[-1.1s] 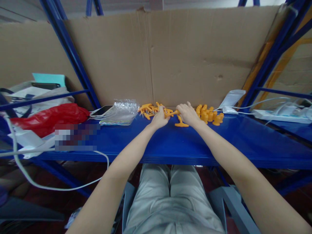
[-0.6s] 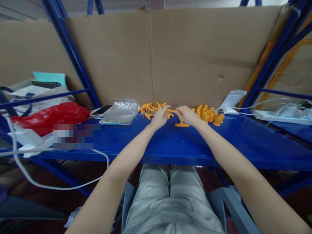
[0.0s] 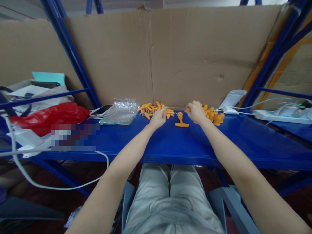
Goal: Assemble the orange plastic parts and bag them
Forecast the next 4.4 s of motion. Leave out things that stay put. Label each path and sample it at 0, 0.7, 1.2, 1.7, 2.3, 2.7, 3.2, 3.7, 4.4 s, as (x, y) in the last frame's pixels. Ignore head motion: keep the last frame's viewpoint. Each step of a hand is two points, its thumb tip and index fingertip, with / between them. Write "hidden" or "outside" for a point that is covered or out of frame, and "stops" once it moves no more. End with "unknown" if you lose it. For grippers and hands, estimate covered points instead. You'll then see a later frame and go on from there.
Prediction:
orange plastic corkscrew sheath: (188, 110) (190, 116) (192, 115) stops
left hand: (165, 115)/(169, 108) (165, 115)/(170, 109) (166, 116)/(170, 109) (166, 115)/(170, 108) (167, 115)/(171, 107) (167, 113)/(167, 106) (163, 110)/(160, 107) stops
right hand: (185, 110)/(185, 109) (190, 115)/(188, 111) (193, 115)/(191, 110) (193, 115)/(190, 109) (180, 113)/(175, 110) (171, 118)/(168, 115) (171, 118)/(166, 115) (171, 116)/(168, 115) (165, 112)/(164, 110)

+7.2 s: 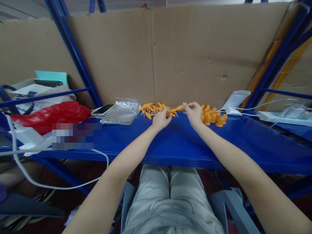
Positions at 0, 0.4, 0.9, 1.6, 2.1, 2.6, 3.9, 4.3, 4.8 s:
left hand: (170, 116)/(170, 108) (166, 113)/(168, 107) (166, 113)/(170, 107) (168, 115)/(172, 109) (169, 116)/(174, 109) (171, 119)/(171, 114) (168, 113)/(170, 104) (168, 114)/(171, 105) (165, 112)/(167, 104)
right hand: (182, 102)/(187, 107) (180, 107)/(183, 101) (181, 111)/(178, 108) (178, 115)/(177, 112) (178, 114)/(178, 112) (179, 114)/(177, 113) (180, 109)/(177, 109) (180, 109)/(177, 108) (176, 111)/(174, 109)

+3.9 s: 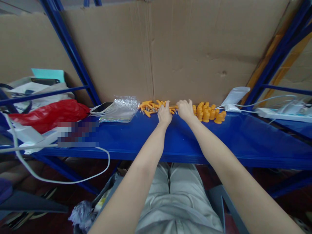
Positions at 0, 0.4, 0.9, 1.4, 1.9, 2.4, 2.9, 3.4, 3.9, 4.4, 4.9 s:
orange plastic corkscrew sheath: (177, 107) (177, 108) (175, 109) (175, 109) (174, 108) (180, 107) (186, 113) (192, 118) (190, 118) (191, 116) (192, 115)
left hand: (167, 111)/(169, 102) (167, 111)/(170, 102) (164, 110)/(166, 101) (166, 112)/(167, 103) (164, 112)/(165, 102) (164, 112)/(165, 104) (164, 112)/(164, 108) (165, 112)/(165, 108) (166, 112)/(163, 104) stops
right hand: (179, 107)/(176, 106) (179, 106)/(176, 105) (175, 109)/(173, 106) (176, 107)/(174, 105) (175, 108)/(173, 106) (179, 107)/(179, 105) (187, 108)/(186, 107) (191, 112)/(190, 110) (191, 112)/(188, 111) (178, 108)/(174, 106) (175, 113)/(173, 113)

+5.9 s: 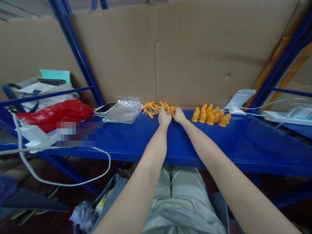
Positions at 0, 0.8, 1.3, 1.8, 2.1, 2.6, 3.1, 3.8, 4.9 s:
left hand: (167, 114)/(166, 106) (170, 117)/(173, 116) (170, 117)/(173, 116) (169, 112)/(166, 105) (171, 113)/(172, 108) (170, 113)/(171, 109) (169, 112)/(169, 105) (169, 113)/(169, 108) (171, 115)/(172, 110)

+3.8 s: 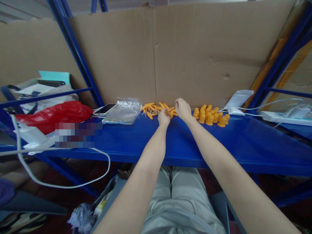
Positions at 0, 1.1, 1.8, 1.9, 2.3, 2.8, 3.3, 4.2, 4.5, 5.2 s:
orange plastic corkscrew sheath: (195, 116) (194, 117) (189, 115) (188, 114) (188, 116) (187, 115) (187, 115) (183, 113) stops
left hand: (168, 114)/(168, 109) (171, 116)/(171, 111) stops
right hand: (177, 104)/(173, 103) (193, 115)/(190, 113) (187, 119)/(186, 116) (188, 118)/(184, 114) (190, 118)/(183, 114) (188, 118)/(182, 111) (188, 117)/(183, 109) (183, 115)/(183, 108) (184, 112)/(183, 110) (181, 111)/(185, 116)

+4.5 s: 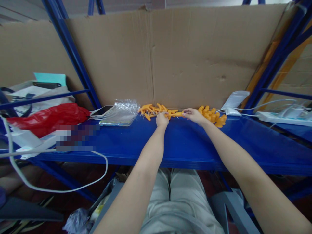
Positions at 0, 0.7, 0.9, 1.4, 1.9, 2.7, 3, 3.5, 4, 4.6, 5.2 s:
right hand: (181, 114)/(181, 112) (179, 113)/(183, 117) (180, 110)/(184, 119) (182, 113)/(182, 116) (180, 112)/(183, 117) (179, 115)/(182, 117) (180, 111)/(184, 119) (179, 113)/(181, 118) stops

